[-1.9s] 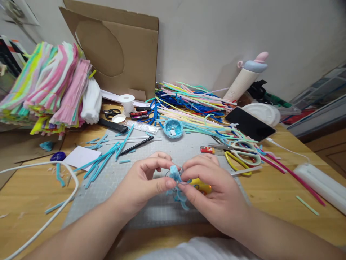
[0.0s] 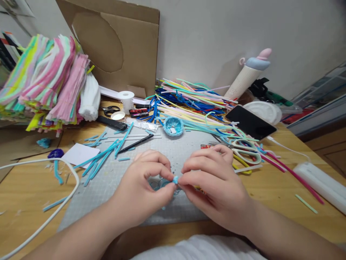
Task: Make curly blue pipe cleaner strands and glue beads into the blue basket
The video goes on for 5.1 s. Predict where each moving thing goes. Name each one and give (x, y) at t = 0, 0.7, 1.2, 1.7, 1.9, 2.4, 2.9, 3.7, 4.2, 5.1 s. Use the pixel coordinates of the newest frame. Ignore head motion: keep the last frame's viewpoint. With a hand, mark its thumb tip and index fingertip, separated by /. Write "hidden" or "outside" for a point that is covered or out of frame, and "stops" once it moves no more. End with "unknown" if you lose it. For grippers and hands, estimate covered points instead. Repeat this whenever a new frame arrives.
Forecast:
bunch of curly blue pipe cleaner strands: (168, 187) (172, 198) (172, 198) (172, 199) (177, 203) (174, 200) (168, 178) (168, 191) (169, 195) (173, 200)
left hand: (174, 181)/(175, 187) (179, 182)/(174, 187) (178, 181)/(175, 186) (177, 183)/(176, 188) (183, 189)/(183, 193) (181, 186)/(189, 190) (178, 180)/(183, 169) (175, 180)/(177, 187) (174, 184)/(175, 192) (176, 182)/(176, 190)
right hand: (185, 179)/(182, 187) (185, 179)/(185, 185) (186, 181)/(180, 186) (187, 184)/(181, 189) (190, 184)/(185, 183) (190, 181)/(187, 187) (189, 173)/(188, 179) (185, 177)/(182, 181) (184, 180)/(183, 186) (184, 178)/(184, 184)

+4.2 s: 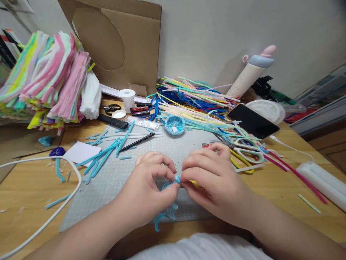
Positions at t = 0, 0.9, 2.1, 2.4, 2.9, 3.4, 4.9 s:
bunch of curly blue pipe cleaner strands: (171, 194) (176, 198) (179, 200) (179, 202) (174, 195) (172, 199) (173, 202)
left hand: (176, 183)/(177, 190) (179, 180)/(179, 189) (183, 184)/(186, 189) (185, 187)/(191, 190) (185, 186)/(185, 191) (182, 188)/(181, 194) (186, 189)/(185, 191)
right hand: (186, 179)/(185, 185) (187, 176)/(186, 183) (194, 180)/(183, 172) (188, 183)/(182, 179) (189, 179)/(187, 184) (189, 180)/(188, 188) (204, 192)/(185, 192)

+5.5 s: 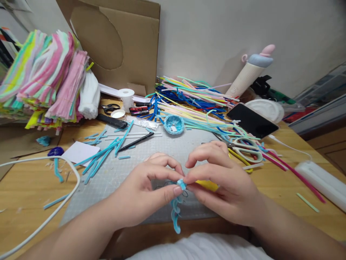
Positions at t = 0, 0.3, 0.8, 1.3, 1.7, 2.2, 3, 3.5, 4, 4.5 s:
bunch of curly blue pipe cleaner strands: (177, 201) (177, 198) (177, 206) (175, 206) (175, 205) (169, 183) (170, 174) (170, 177) (170, 178) (171, 174)
left hand: (185, 188)/(195, 193) (183, 186)/(190, 192) (192, 193)/(188, 200) (190, 195)/(188, 201) (188, 190)/(185, 198) (174, 178)/(179, 186) (172, 180)/(184, 181) (169, 174)/(178, 180) (171, 176)/(176, 184) (173, 164)/(176, 165)
right hand: (192, 179)/(188, 186) (191, 179)/(188, 185) (187, 185)/(190, 192) (203, 191)/(183, 192) (204, 195)/(180, 194) (189, 179)/(187, 181) (176, 187)/(176, 184) (184, 184)/(183, 178) (175, 185)/(176, 180) (194, 156)/(188, 155)

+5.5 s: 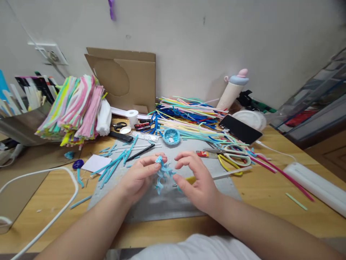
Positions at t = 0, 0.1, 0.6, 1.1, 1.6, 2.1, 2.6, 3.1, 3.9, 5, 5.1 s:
bunch of curly blue pipe cleaner strands: (164, 173) (166, 173) (176, 175) (177, 172) (176, 176) (176, 174) (177, 175) (176, 172) (166, 167) (175, 160) (176, 160)
left hand: (163, 165)/(165, 163) (166, 166)/(167, 163) (175, 160)/(176, 158) (178, 158)/(172, 159) (178, 162)/(173, 164) (177, 164)/(173, 164) (177, 162)/(173, 164) (172, 159)/(176, 157) (171, 157)/(170, 153) (178, 142)/(175, 144) (175, 142)/(175, 143)
right hand: (174, 175)/(175, 169) (173, 178)/(173, 174) (180, 165)/(180, 166) (183, 161)/(183, 163) (179, 166)/(179, 167) (180, 166)/(182, 168) (180, 166)/(181, 170) (184, 158)/(181, 159) (183, 154)/(178, 154) (187, 158)/(187, 160) (192, 153)/(189, 155)

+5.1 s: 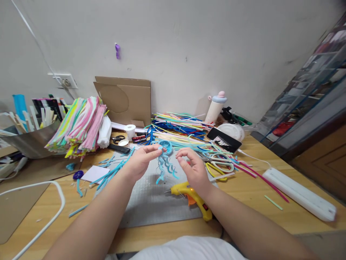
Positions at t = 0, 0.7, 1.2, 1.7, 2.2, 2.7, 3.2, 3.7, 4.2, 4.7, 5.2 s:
bunch of curly blue pipe cleaner strands: (165, 165) (160, 167) (160, 168) (161, 167) (160, 168) (145, 159) (147, 160) (155, 164) (160, 168) (163, 164) (166, 158)
left hand: (164, 151)/(164, 152) (158, 153)/(163, 153) (159, 154)/(163, 155) (158, 154)/(162, 156) (158, 155)/(162, 156) (150, 149)/(150, 149) (152, 151)/(147, 154) (154, 152)/(157, 152) (156, 156)/(162, 158) (158, 156)/(162, 153) (160, 152)/(162, 149)
right hand: (178, 159)/(176, 161) (169, 167)/(170, 164) (169, 168)/(171, 165) (170, 166)/(170, 166) (172, 165)/(171, 165) (184, 152)/(183, 151) (182, 153)/(181, 152) (178, 158)/(176, 156) (172, 156)/(161, 163) (171, 164)/(167, 158) (174, 160)/(171, 153)

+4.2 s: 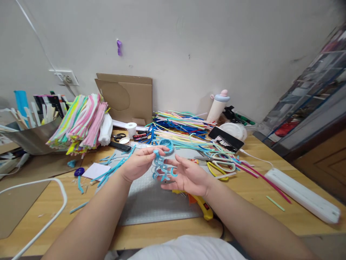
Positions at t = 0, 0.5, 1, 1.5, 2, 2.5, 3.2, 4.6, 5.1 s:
bunch of curly blue pipe cleaner strands: (162, 167) (165, 163) (167, 157) (154, 161) (157, 162) (158, 163) (161, 163) (161, 169) (161, 174)
left hand: (157, 154)/(163, 156) (159, 154)/(163, 151) (161, 150)/(164, 147) (155, 152)/(158, 150) (160, 156)/(162, 153) (163, 162)/(166, 158) (160, 158)/(163, 157) (158, 156)/(159, 156) (157, 159)/(159, 159)
right hand: (174, 155)/(163, 162) (172, 162)/(168, 157) (175, 158)/(172, 151) (181, 151)/(179, 146) (180, 151)/(178, 148) (179, 152)/(177, 148) (169, 168)/(168, 164) (171, 163)/(171, 165) (172, 161)/(172, 162)

